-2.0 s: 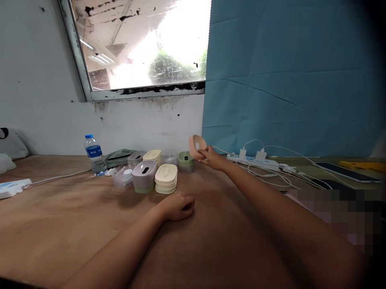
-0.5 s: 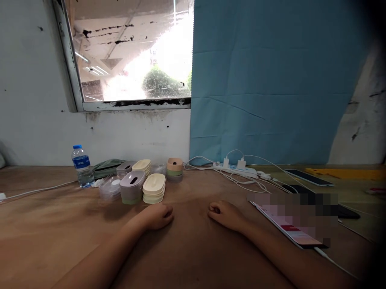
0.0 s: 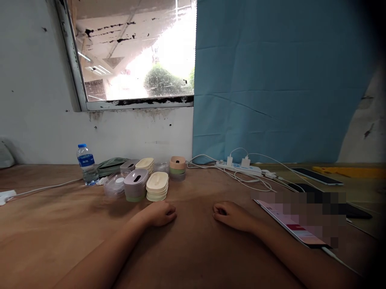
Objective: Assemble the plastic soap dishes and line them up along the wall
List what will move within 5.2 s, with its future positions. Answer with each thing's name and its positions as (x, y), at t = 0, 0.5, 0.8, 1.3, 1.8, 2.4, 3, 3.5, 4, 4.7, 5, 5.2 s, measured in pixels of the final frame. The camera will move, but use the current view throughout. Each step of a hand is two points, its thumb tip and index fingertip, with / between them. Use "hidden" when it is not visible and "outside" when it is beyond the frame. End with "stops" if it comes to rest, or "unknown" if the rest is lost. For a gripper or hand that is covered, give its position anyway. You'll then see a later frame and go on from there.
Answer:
pink slotted soap dish insert: (178, 162) (178, 162) (178, 162) (178, 162) (178, 162) (178, 162) (178, 162) (176, 162) (177, 161) (180, 165) (195, 209) (196, 214)
cream soap dish base: (157, 181) (157, 181) (157, 181) (157, 181) (159, 180) (176, 181) (198, 221) (196, 225) stops
left hand: (176, 215)/(170, 220) (176, 214)/(170, 220) (175, 214)/(169, 221) (175, 215)/(170, 220) (160, 191)/(161, 187) (172, 198)/(173, 195) (179, 232)/(183, 224) (171, 196)/(171, 196) (170, 196)/(170, 196) (169, 193)/(168, 190) (175, 202)/(172, 184) (181, 226)/(181, 193)
right hand: (216, 214)/(221, 219) (215, 212)/(221, 219) (214, 212)/(220, 218) (216, 214)/(223, 219) (217, 215)/(223, 219) (216, 212)/(221, 217) (215, 201)/(216, 203) (180, 164)/(180, 160) (179, 163)/(179, 161) (190, 175)/(187, 169) (218, 219)/(208, 210) (220, 226)/(211, 215)

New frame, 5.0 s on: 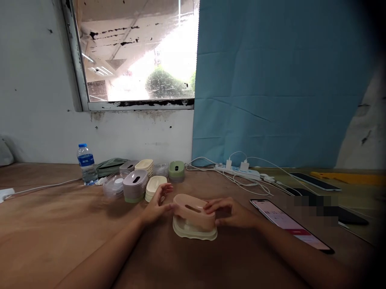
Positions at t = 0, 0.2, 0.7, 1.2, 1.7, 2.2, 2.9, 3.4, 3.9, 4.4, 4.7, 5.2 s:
pink slotted soap dish insert: (194, 211) (195, 216) (196, 221) (196, 223) (197, 223) (196, 221) (197, 227) stops
cream soap dish base: (195, 230) (195, 230) (197, 237) (198, 239) hidden hidden hidden hidden hidden hidden hidden hidden
clear plastic lid with sticker: (160, 169) (160, 169) (160, 169) (160, 169) (165, 168) (172, 165) (200, 196) (195, 212) (193, 215) stops
left hand: (174, 204)/(171, 186) (180, 228)/(180, 195) (181, 240)/(184, 204) (180, 235)/(183, 204) (163, 170)/(166, 163) (159, 165)/(153, 164) (197, 227)/(188, 215) (173, 202)/(172, 188) (183, 223)/(183, 202) (185, 224)/(185, 205) (184, 224)/(186, 205) (183, 233)/(187, 206)
right hand: (216, 222)/(207, 213) (218, 229)/(209, 217) (214, 249)/(203, 220) (214, 250)/(196, 214) (214, 252)/(196, 214) (214, 250)/(196, 214) (200, 213)/(198, 197) (209, 230)/(198, 194) (207, 233)/(193, 202) (207, 239)/(193, 202) stops

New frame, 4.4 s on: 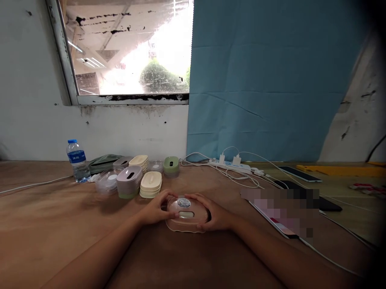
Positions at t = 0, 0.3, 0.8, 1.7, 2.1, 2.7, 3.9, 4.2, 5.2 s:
pink slotted soap dish insert: (187, 217) (186, 217) (188, 217) (186, 221) (187, 221) (186, 221) (208, 171) (211, 171) (211, 171)
green slotted soap dish insert: (171, 163) (171, 163) (171, 163) (171, 163) (171, 163) (171, 163) (171, 163) (171, 163) (197, 188)
clear plastic lid with sticker: (186, 209) (186, 210) (187, 210) (186, 212) (186, 213) (186, 214) (208, 167) (211, 167) (211, 167)
left hand: (178, 217)/(179, 199) (177, 217)/(179, 199) (176, 226)/(180, 200) (175, 229)/(180, 200) (174, 230)/(178, 202) (174, 231)/(179, 202) (165, 200)/(168, 196) (163, 196)/(166, 194) (156, 187)/(160, 185)
right hand: (199, 230)/(187, 196) (199, 232)/(187, 196) (200, 232)/(188, 197) (203, 243)/(186, 202) (203, 244)/(186, 203) (202, 243)/(186, 204) (207, 175)/(209, 168) (198, 174)/(196, 164) (202, 197)/(201, 194)

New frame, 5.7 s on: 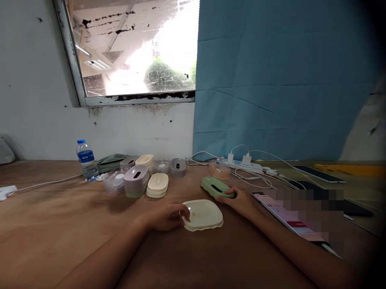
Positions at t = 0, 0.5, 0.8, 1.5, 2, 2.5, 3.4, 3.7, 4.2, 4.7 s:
green slotted soap dish insert: (217, 189) (200, 210) (201, 216) (201, 217) (201, 215) (200, 217) (200, 217) (199, 218) stops
cream soap dish base: (202, 215) (198, 227) (199, 233) hidden hidden hidden hidden hidden hidden hidden
clear plastic lid with sticker: (162, 165) (162, 165) (162, 165) (167, 165) (172, 160) (187, 183) (200, 208) (200, 211) stops
left hand: (183, 224)/(190, 220) (175, 202)/(178, 193) (186, 229)/(186, 206) (167, 168)/(168, 161) (162, 157)/(159, 151) (165, 179)/(163, 172) (183, 213)/(180, 188) (187, 225)/(185, 196) (183, 227)/(184, 200) (180, 228)/(183, 201)
right hand: (218, 196)/(229, 196) (218, 226)/(215, 210) (218, 236)/(204, 211) (219, 242)/(202, 208) (216, 242)/(201, 202) (206, 209)/(205, 191) (213, 223)/(202, 196) (211, 229)/(199, 201) (209, 234)/(198, 204) (209, 237)/(200, 205)

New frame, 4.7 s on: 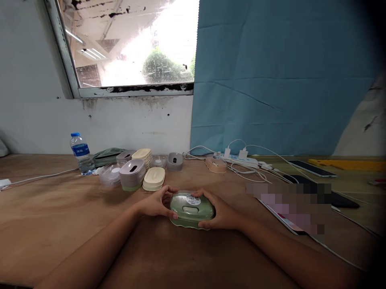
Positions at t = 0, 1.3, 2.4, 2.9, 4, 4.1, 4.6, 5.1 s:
green slotted soap dish insert: (191, 211) (191, 209) (188, 214) (180, 192) (216, 157) stops
clear plastic lid with sticker: (192, 205) (191, 203) (190, 210) (180, 189) (215, 155) stops
left hand: (174, 219)/(178, 194) (176, 215)/(180, 189) (177, 206)/(182, 193) (182, 198)/(177, 182) (147, 178)/(144, 177) (147, 178)/(145, 177) (152, 181)/(152, 183) (151, 180)/(151, 180)
right hand: (202, 228)/(194, 198) (200, 224)/(194, 191) (205, 238)/(190, 197) (189, 220)/(188, 188) (212, 161)/(220, 153) (212, 161)/(221, 153) (179, 166)/(179, 159) (172, 162)/(175, 159)

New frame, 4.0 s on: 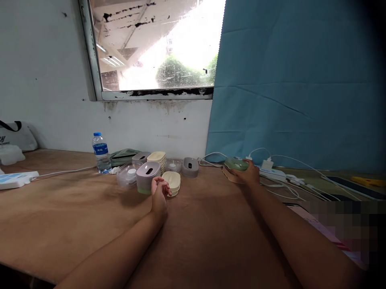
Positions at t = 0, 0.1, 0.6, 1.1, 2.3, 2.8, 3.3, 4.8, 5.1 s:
gray slotted soap dish insert: (190, 165) (190, 165) (190, 165) (192, 161) (238, 186) (220, 225) (217, 230) (211, 215) (214, 218)
cream soap dish base: (172, 180) (172, 180) (172, 180) (171, 181) (223, 234) (220, 247) (213, 250) hidden hidden
clear plastic lid with sticker: (174, 165) (174, 165) (174, 165) (174, 165) (174, 165) (174, 165) (174, 165) (195, 159) (213, 186)
left hand: (165, 183)/(162, 181) (165, 182)/(162, 181) (168, 186)/(168, 188) (168, 185)/(168, 185) (198, 243)/(207, 236) (198, 239)/(202, 200) (199, 240)/(201, 209) (182, 164)/(181, 158) (188, 187)/(189, 182)
right hand: (232, 169)/(242, 161) (232, 169)/(242, 161) (195, 172)/(195, 165) (188, 168)/(191, 165) (238, 194)/(234, 191) (247, 262)/(227, 230) (241, 265)/(219, 207) (231, 243)/(219, 200) (234, 232)/(225, 195)

